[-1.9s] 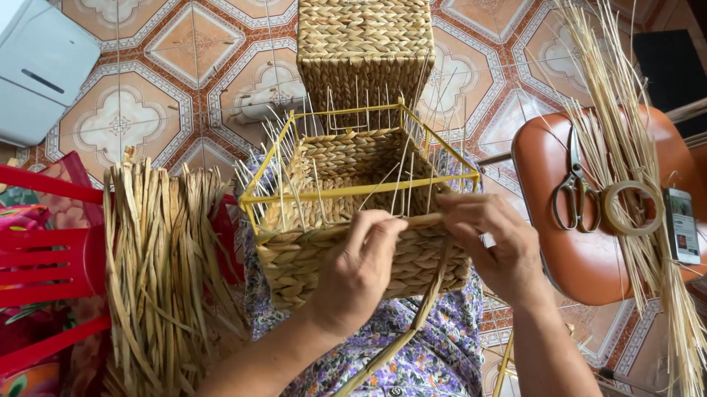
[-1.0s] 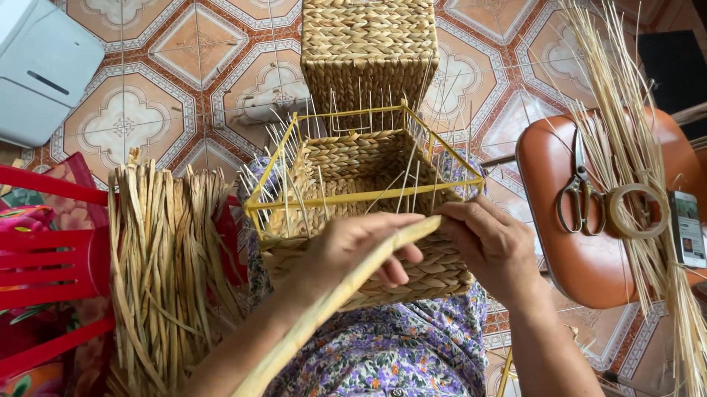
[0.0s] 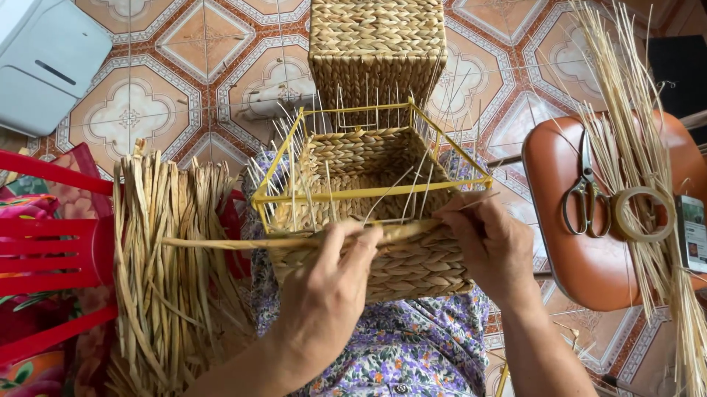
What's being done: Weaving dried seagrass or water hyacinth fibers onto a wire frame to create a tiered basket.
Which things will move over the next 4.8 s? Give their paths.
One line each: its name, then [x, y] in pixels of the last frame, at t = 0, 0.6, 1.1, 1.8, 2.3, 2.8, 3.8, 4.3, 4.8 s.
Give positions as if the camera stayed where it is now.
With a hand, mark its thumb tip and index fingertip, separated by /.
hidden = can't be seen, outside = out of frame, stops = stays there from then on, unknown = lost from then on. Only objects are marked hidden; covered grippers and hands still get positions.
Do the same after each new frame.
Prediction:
partly woven basket on yellow wire frame: [368, 210] [367, 210] [367, 207] [363, 206] [355, 210] [355, 204] [387, 199] [382, 199] [375, 199]
thick water hyacinth strand: [304, 241] hidden hidden [407, 254] [373, 290] [382, 296] [409, 295] [406, 290] [394, 286]
long pale water hyacinth strand: hidden hidden hidden hidden hidden hidden [170, 215] [42, 202] outside
left hand: [380, 256]/[378, 238] [413, 253]/[410, 240] [418, 215]/[422, 195] [394, 239]/[386, 229] outside/[386, 390] outside/[247, 395] [181, 201]/[180, 204] outside outside
right hand: [451, 214]/[455, 213] [435, 242]/[432, 217] [452, 219]/[445, 211] [431, 225]/[431, 219] [438, 214]/[443, 211] [442, 216]/[449, 209] [468, 205]/[466, 206] [464, 200]/[461, 203] [457, 207]/[458, 206]

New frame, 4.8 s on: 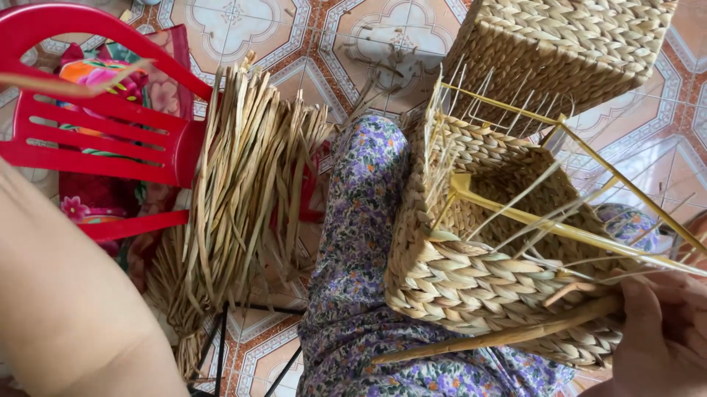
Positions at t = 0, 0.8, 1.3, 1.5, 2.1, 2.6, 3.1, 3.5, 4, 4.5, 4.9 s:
partly woven basket on yellow wire frame: [514, 232] [554, 250] [562, 251] [563, 247] [568, 257] [556, 256] [567, 258] [557, 250] [562, 255] [578, 259] [568, 254]
thick water hyacinth strand: [503, 337] [446, 309] [402, 286] [397, 288] [525, 285] [461, 284] [409, 251] [423, 242] [420, 234] [346, 282] [389, 293]
long pale water hyacinth strand: [66, 86] [422, 306] [621, 316] [589, 323] [496, 343] [423, 358] [565, 328] [553, 324] [408, 315] [419, 275] [473, 253]
left hand: [24, 36]/[16, 10] [614, 335]/[654, 315] [600, 313]/[614, 302] [586, 309]/[617, 296] [528, 302]/[523, 295] [591, 299]/[618, 269] [577, 335]/[602, 329] [524, 317]/[526, 293] [564, 301]/[589, 300] [583, 339]/[578, 319] [521, 312]/[535, 304]
right hand: [633, 293]/[637, 293] [616, 337]/[638, 345] [613, 348]/[634, 350] [632, 301]/[646, 291] [594, 317]/[618, 297] [617, 297]/[627, 293] [597, 296]/[612, 282] [600, 290]/[611, 292] [597, 295]/[608, 288] [582, 301]/[598, 284] [587, 294]/[603, 277]

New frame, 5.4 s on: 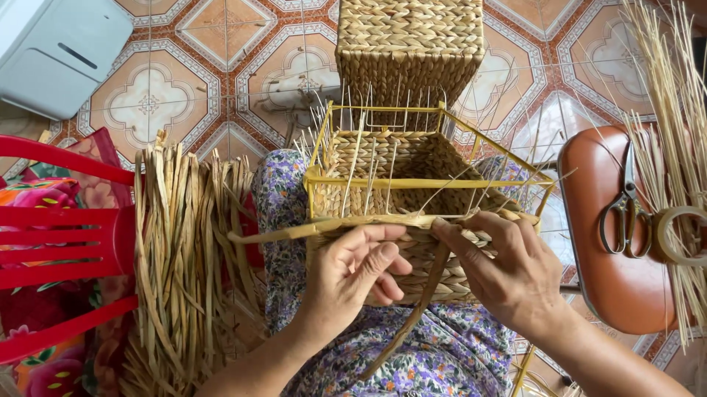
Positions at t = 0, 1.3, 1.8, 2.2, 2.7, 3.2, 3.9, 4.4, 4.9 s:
partly woven basket on yellow wire frame: [418, 204] [420, 201] [412, 192] [409, 193] [410, 195] [408, 190] [402, 191] stops
thick water hyacinth strand: [418, 312] [432, 301] stops
long pale water hyacinth strand: [331, 226] [391, 336] [412, 312] [394, 302] [406, 286] [401, 305] [426, 252] [419, 186] [419, 192]
left hand: [390, 252]/[403, 237] [432, 259]/[433, 231] [431, 242]/[428, 214] [435, 248]/[430, 229] [438, 254]/[433, 233] [440, 263]/[434, 240] [421, 248]/[418, 227] [393, 243]/[404, 223] [397, 245]/[405, 225]
right hand: [464, 250]/[441, 224] [557, 79]/[538, 90] [439, 220]/[423, 223] [433, 223]/[420, 219] [430, 214]/[418, 216] [434, 204]/[419, 207] [429, 202]/[416, 204] [433, 161]/[420, 159] [437, 172]/[425, 166]

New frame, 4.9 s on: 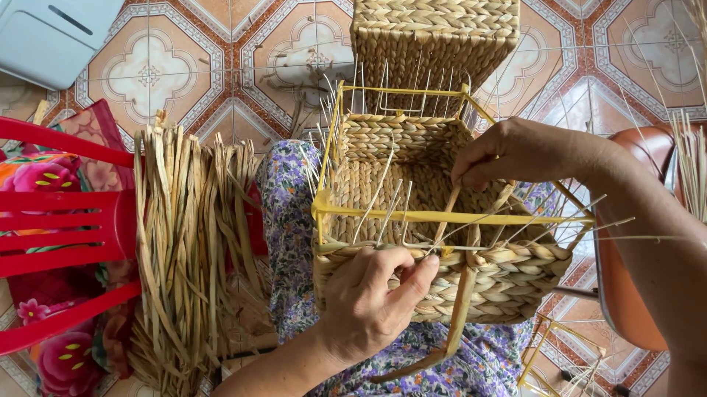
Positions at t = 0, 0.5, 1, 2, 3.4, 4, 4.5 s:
partly woven basket on yellow wire frame: [433, 211] [434, 211] [436, 211] [436, 210] [446, 217] stops
long pale water hyacinth strand: [447, 210] [446, 210] [450, 228] [445, 236] [418, 327] [248, 305] [244, 286]
left hand: [423, 274]/[436, 257] [422, 271]/[432, 254] [440, 270]/[437, 249] [434, 266]/[434, 248] [434, 332]/[454, 313] [271, 322]/[325, 312] [258, 300]/[300, 296]
right hand: [465, 184]/[451, 175] [459, 195]/[437, 187] [455, 212]/[440, 211] [460, 225]/[436, 234] [658, 148]/[632, 142] [479, 262]/[517, 231] [502, 241]/[519, 238]

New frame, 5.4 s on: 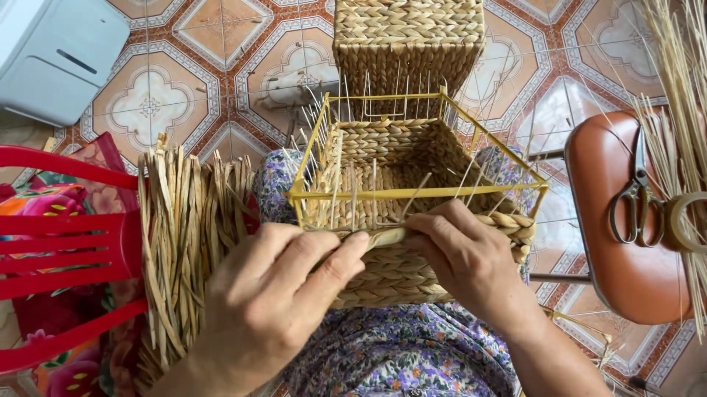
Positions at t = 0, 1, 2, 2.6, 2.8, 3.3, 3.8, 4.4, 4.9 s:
thick water hyacinth strand: [381, 237] [336, 224] [311, 257] [278, 294] [289, 295] [317, 297] [345, 299] [325, 246] [389, 205]
long pale water hyacinth strand: hidden [268, 281] hidden [338, 253] [365, 249] [361, 305] [240, 283] [274, 284] [299, 283]
left hand: [353, 269]/[364, 234] [400, 271]/[392, 247] [381, 274]/[373, 247] [321, 256]/[345, 253] [351, 234]/[376, 207] [393, 290]/[406, 260] [317, 263]/[314, 247] [299, 259]/[322, 254] [372, 253]/[370, 246]
right hand: [409, 243]/[407, 224] [421, 232]/[421, 223] [410, 228]/[416, 224] [386, 251]/[385, 232] [393, 238]/[394, 225] [395, 234]/[394, 222] [389, 234]/[390, 230] [366, 254]/[361, 230] [387, 229]/[384, 223]

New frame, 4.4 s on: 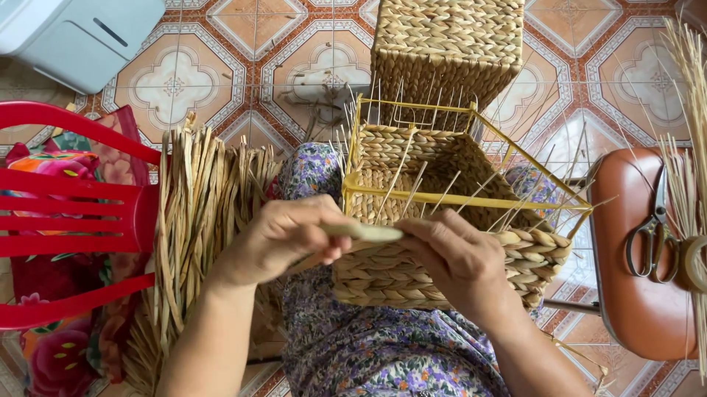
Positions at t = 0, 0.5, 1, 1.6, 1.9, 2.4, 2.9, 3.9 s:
thick water hyacinth strand: [365, 233] [429, 202] [357, 237] hidden hidden hidden [347, 270] [343, 193]
long pale water hyacinth strand: [309, 262] [333, 266] [357, 269] [339, 260] [277, 225] [288, 246] [269, 223] [320, 285]
left hand: [342, 240]/[362, 239] [409, 245]/[409, 239] [335, 244]/[325, 233] [315, 269]/[322, 262] [338, 224]/[365, 212] [376, 270]/[378, 261] [315, 235]/[303, 220] [340, 228]/[346, 217]
right hand: [402, 246]/[401, 222] [423, 225]/[422, 219] [403, 226]/[407, 222] [380, 258]/[377, 227] [383, 235]/[385, 221] [389, 220]/[388, 209] [383, 219]/[385, 214] [373, 234]/[361, 208]

